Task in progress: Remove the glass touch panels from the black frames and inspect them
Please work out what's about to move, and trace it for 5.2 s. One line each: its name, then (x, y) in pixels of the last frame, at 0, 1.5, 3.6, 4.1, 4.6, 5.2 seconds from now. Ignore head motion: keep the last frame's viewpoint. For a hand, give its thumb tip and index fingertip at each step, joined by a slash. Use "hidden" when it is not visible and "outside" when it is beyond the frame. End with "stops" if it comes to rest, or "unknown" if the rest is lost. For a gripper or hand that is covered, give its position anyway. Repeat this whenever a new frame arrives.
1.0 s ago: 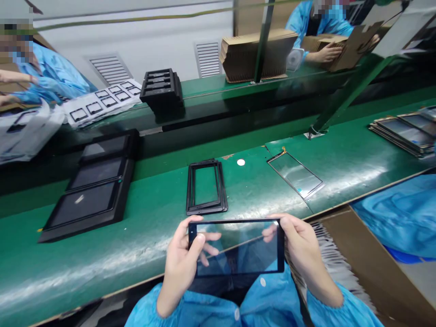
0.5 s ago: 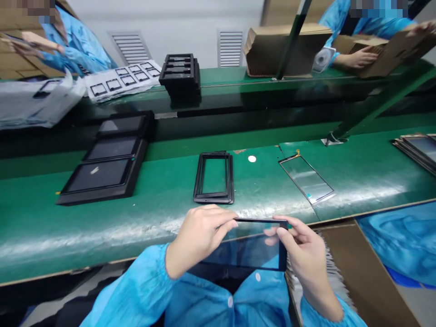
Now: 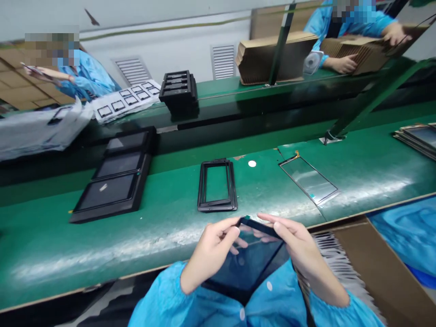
glass touch panel in black frame: (245, 257) (256, 245) (117, 164) stops
glass touch panel with ribbon cable: (309, 180) (309, 180) hidden (294, 220) (280, 227) (257, 239)
black plastic frame: (217, 185) (217, 185) (217, 185) (212, 185) (202, 180) (238, 236)
left hand: (242, 227)/(250, 219) (224, 226)/(216, 201) (163, 179)/(161, 176) (202, 159)/(201, 158) (182, 170)/(176, 154) (213, 209)/(213, 193)
right hand: (268, 222)/(256, 216) (288, 221)/(285, 218) unknown

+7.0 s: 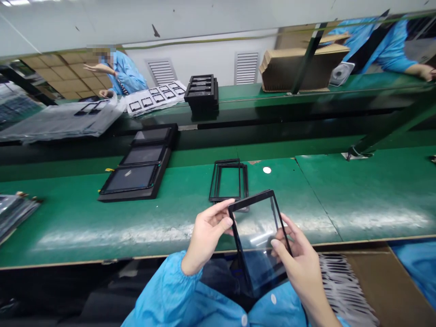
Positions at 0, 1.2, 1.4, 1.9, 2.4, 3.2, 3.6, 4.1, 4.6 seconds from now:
glass touch panel with ribbon cable: (261, 243) (264, 262) (264, 262) (271, 267) (259, 247) (264, 252) (260, 257) (250, 261) (245, 260)
black plastic frame: (259, 243) (261, 263) (261, 263) (269, 268) (257, 248) (261, 253) (260, 259) (249, 263) (245, 259)
left hand: (235, 218)/(233, 201) (242, 232)/(242, 215) (242, 233)/(243, 218) (257, 251)/(261, 214) (235, 224)/(231, 213) (234, 225)/(231, 204) (256, 232)/(260, 233) (264, 241)/(272, 240) (241, 226)/(248, 224)
right hand: (274, 236)/(280, 215) (288, 218)/(279, 210) (287, 222)/(280, 219) (269, 230)/(263, 218) (302, 222)/(294, 237) (299, 231)/(294, 226) (296, 235)/(294, 233) (278, 235)/(273, 233) (276, 222)/(262, 224)

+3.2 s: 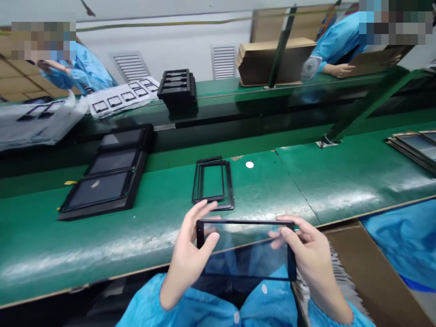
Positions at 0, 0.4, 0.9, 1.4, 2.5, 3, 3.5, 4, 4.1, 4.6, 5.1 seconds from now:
glass touch panel with ribbon cable: (246, 250) (241, 257) (232, 262) (226, 264) (247, 251) (251, 250) (247, 252) (244, 266) (243, 266) (239, 264) (228, 266)
black plastic frame: (246, 250) (241, 257) (232, 262) (226, 264) (247, 251) (251, 250) (247, 252) (244, 266) (243, 266) (239, 264) (228, 266)
left hand: (215, 227)/(211, 205) (237, 231)/(242, 231) (246, 238)/(254, 236) (222, 227)/(231, 223) (229, 238)/(232, 219) (220, 231)/(218, 217) (219, 232)/(225, 224) (237, 242)/(242, 237) (236, 243)/(243, 239) (221, 243)/(229, 225) (219, 241)/(225, 241)
right hand: (278, 223)/(274, 218) (276, 228)/(275, 225) (259, 231)/(256, 228) (257, 217)/(245, 221) (272, 213)/(264, 208) (283, 225)/(281, 221) (280, 224)/(276, 206) (268, 235)/(269, 233) (267, 236)/(269, 235) (269, 230)/(271, 227) (252, 232)/(253, 229)

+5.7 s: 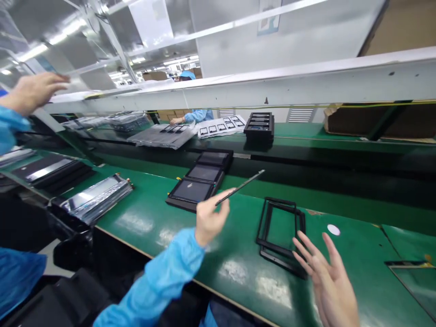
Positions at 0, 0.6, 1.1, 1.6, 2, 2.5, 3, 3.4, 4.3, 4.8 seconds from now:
glass touch panel with ribbon cable: (235, 191) (194, 188) stops
black plastic frame: (235, 191) (194, 188) stops
glass touch panel with ribbon cable: (419, 286) (419, 286) outside outside outside outside outside outside outside outside
black plastic frame: (277, 226) (277, 226) (278, 223) (281, 220) (315, 263) (330, 325) outside outside outside outside
left hand: (228, 200)/(235, 193) (210, 179)/(210, 174) (264, 196)/(262, 192) (271, 187)/(268, 185) (278, 226)/(273, 206) (293, 268)/(294, 248) (301, 278)/(297, 257) (299, 276)/(294, 253) (298, 272)/(292, 250) (308, 299)/(305, 280)

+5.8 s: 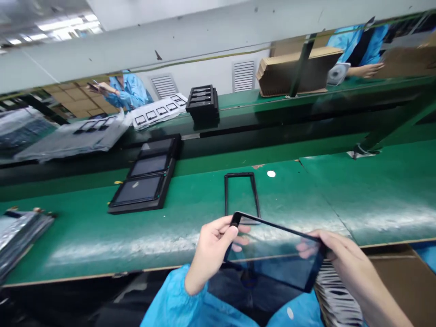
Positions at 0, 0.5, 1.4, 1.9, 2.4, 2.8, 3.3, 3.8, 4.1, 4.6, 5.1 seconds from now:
glass touch panel with ribbon cable: (272, 252) (275, 251) (272, 268) (270, 273) (281, 278) (280, 272) (279, 254) (275, 237) (287, 243) (295, 246) (292, 245)
black plastic frame: (272, 252) (275, 251) (272, 268) (270, 273) (281, 278) (280, 272) (279, 254) (275, 237) (287, 243) (295, 246) (292, 245)
left hand: (240, 225)/(244, 219) (238, 230)/(236, 224) (264, 241)/(274, 241) (268, 242)/(278, 239) (260, 240)/(265, 236) (274, 263)/(274, 233) (250, 234)/(242, 219) (247, 230)/(238, 218) (265, 254)/(264, 238) (270, 263)/(274, 252) (275, 277)/(269, 234)
right hand: (316, 227)/(302, 236) (320, 224)/(309, 233) (307, 241)/(302, 239) (295, 237)/(278, 227) (305, 228)/(290, 236) (282, 240)/(275, 244) (321, 233)/(311, 220) (335, 237)/(310, 217) (293, 231)/(302, 212) (302, 234)/(311, 207) (299, 231)/(309, 209)

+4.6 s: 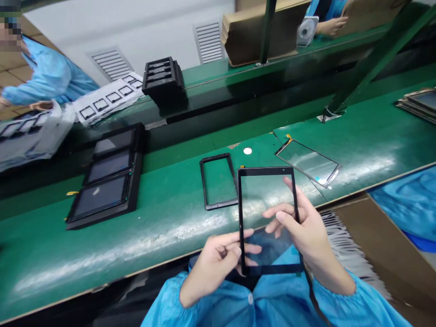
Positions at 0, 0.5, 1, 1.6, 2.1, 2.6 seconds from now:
glass touch panel with ribbon cable: (270, 221) (268, 220) (264, 231) (261, 209) (261, 218) (258, 219)
black plastic frame: (270, 221) (268, 220) (264, 231) (261, 209) (261, 218) (258, 219)
left hand: (246, 244)/(252, 230) (251, 256)/(246, 214) (246, 245)/(239, 205) (218, 216)/(226, 208) (214, 219)/(224, 208) (224, 217)/(230, 200)
right hand: (275, 209)/(284, 179) (272, 206)/(283, 181) (267, 213)/(274, 185) (268, 209)/(272, 193) (269, 223)/(268, 211) (261, 230)/(260, 218)

